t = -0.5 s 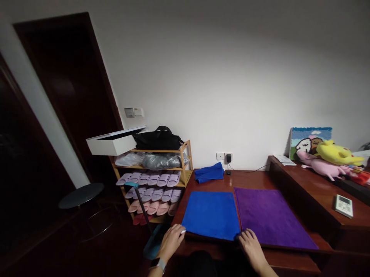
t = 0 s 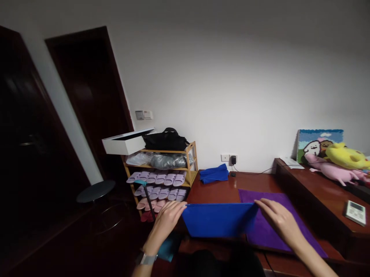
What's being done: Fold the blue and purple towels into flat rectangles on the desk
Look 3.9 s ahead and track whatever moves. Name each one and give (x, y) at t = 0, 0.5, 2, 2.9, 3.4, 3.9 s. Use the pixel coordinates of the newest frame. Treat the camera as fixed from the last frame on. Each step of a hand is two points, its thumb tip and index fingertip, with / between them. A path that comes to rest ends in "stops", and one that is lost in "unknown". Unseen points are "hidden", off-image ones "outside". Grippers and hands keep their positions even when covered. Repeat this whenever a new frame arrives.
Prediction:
blue towel: (220, 219) (266, 258) (272, 213) (271, 212) (267, 191) (266, 188)
purple towel: (274, 220) (274, 220) (274, 220) (261, 178) (260, 191) (255, 188)
left hand: (184, 207)/(188, 204) (222, 228)/(224, 229) (250, 232)/(254, 234) (201, 206)/(202, 200) unknown
right hand: (268, 212)/(255, 202) (320, 239)/(303, 225) (316, 246)/(310, 243) (255, 204)/(257, 197) (254, 185)/(256, 181) (255, 182)/(257, 179)

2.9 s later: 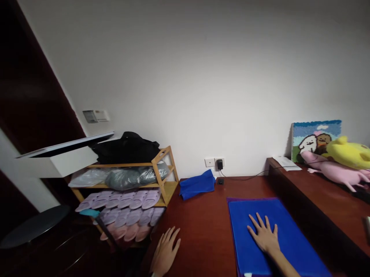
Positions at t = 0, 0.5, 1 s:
blue towel: (269, 233) (261, 200) (259, 196)
purple towel: (254, 200) (254, 214) (248, 208)
right hand: (249, 226)/(250, 214) (247, 195)/(248, 189) (248, 191)/(249, 186)

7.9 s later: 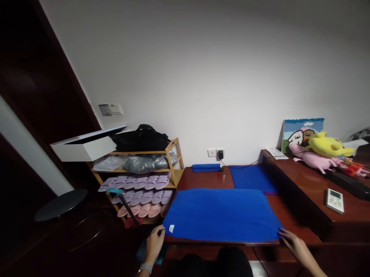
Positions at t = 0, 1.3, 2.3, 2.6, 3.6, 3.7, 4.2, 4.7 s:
left hand: (163, 229)/(165, 228) (186, 200)/(185, 193) stops
right hand: (281, 235)/(278, 232) (258, 203)/(261, 195) (237, 201)/(237, 194) (259, 200)/(261, 193) (245, 201)/(246, 194) (254, 201)/(254, 194) (228, 201)/(229, 193) (254, 207)/(255, 199)

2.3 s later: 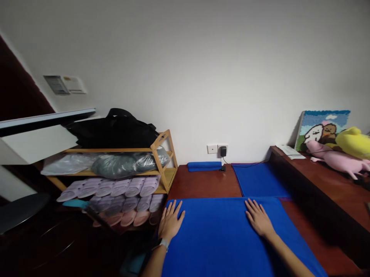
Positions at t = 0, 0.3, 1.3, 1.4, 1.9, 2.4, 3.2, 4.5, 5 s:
left hand: (183, 211)/(181, 201) (183, 211)/(181, 201) (183, 211)/(181, 201) (182, 211)/(181, 201) (182, 211)/(181, 201) (183, 211)/(181, 201) (176, 260)/(176, 241) unknown
right hand: (246, 211)/(245, 201) (272, 208)/(272, 198) (257, 211)/(255, 200) (267, 209)/(264, 199) (236, 212)/(236, 200) (267, 218)/(266, 206) (222, 252)/(222, 231) (279, 197)/(278, 198) (281, 198)/(279, 200)

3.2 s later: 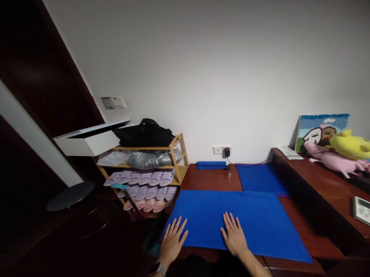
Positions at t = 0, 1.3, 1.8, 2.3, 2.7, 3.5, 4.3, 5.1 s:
blue towel: (232, 221) (228, 217) (229, 219) (228, 218) (205, 219) (196, 220) (217, 223) (233, 225)
right hand: (220, 227)/(222, 214) (276, 193)/(276, 194) (276, 193)/(276, 196) (271, 189)/(269, 189) (197, 180)/(196, 180) (181, 190)/(181, 191) (250, 179)/(248, 174) (273, 190)/(269, 185)

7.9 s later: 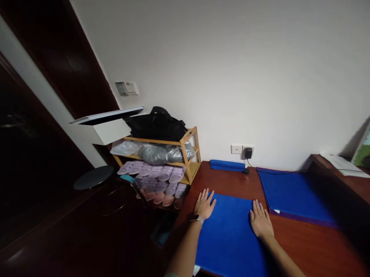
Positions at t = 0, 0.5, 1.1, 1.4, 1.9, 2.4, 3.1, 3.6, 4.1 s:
left hand: (214, 199)/(213, 190) (216, 198)/(215, 189) (230, 223)/(226, 209) (213, 223)/(209, 209) (212, 222)/(208, 208) (260, 255)/(258, 236) (205, 243)/(201, 224) (205, 243)/(201, 224) (259, 274)/(258, 248)
right hand: (250, 211)/(254, 201) (251, 215)/(255, 205) (252, 215)/(255, 205) (253, 216)/(256, 205) (260, 257)/(262, 238) (260, 261)/(257, 239) (265, 262)/(266, 241) outside/(261, 258) outside/(259, 259)

